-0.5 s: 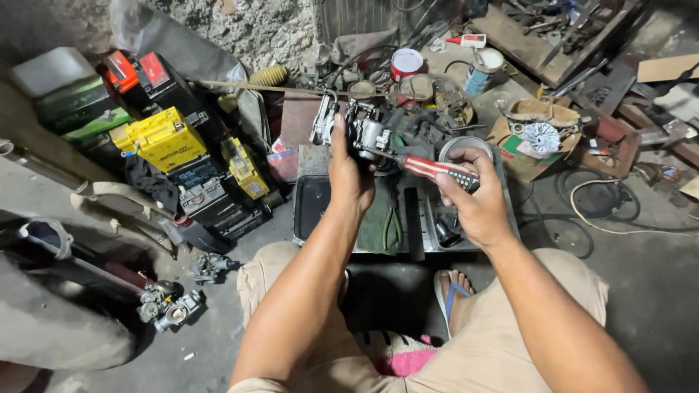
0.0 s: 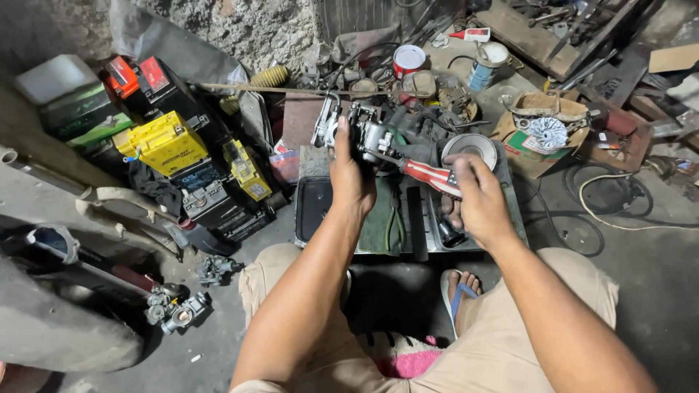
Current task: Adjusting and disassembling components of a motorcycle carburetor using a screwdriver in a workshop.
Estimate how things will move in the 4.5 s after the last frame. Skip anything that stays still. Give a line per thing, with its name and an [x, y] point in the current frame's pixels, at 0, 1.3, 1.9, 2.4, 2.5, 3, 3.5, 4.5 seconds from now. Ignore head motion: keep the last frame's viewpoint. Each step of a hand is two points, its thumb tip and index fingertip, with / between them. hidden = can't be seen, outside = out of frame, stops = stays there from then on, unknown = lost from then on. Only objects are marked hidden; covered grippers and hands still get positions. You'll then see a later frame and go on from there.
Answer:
silver metal carburetor: [355, 130] [373, 133] [364, 136] stops
screwdriver with stars-and-stripes handle: [427, 174] [449, 161] [436, 166] [439, 167] stops
left hand: [343, 107]/[340, 134] [358, 120]/[380, 128] [349, 122]/[370, 132] [350, 124]/[369, 133] [350, 123]/[370, 133] [353, 124]/[373, 133] [351, 124]/[371, 133] [355, 125]/[366, 137]
right hand: [464, 161]/[451, 159] [475, 162]/[478, 152] [471, 156]/[459, 155] [476, 161]/[467, 154] stops

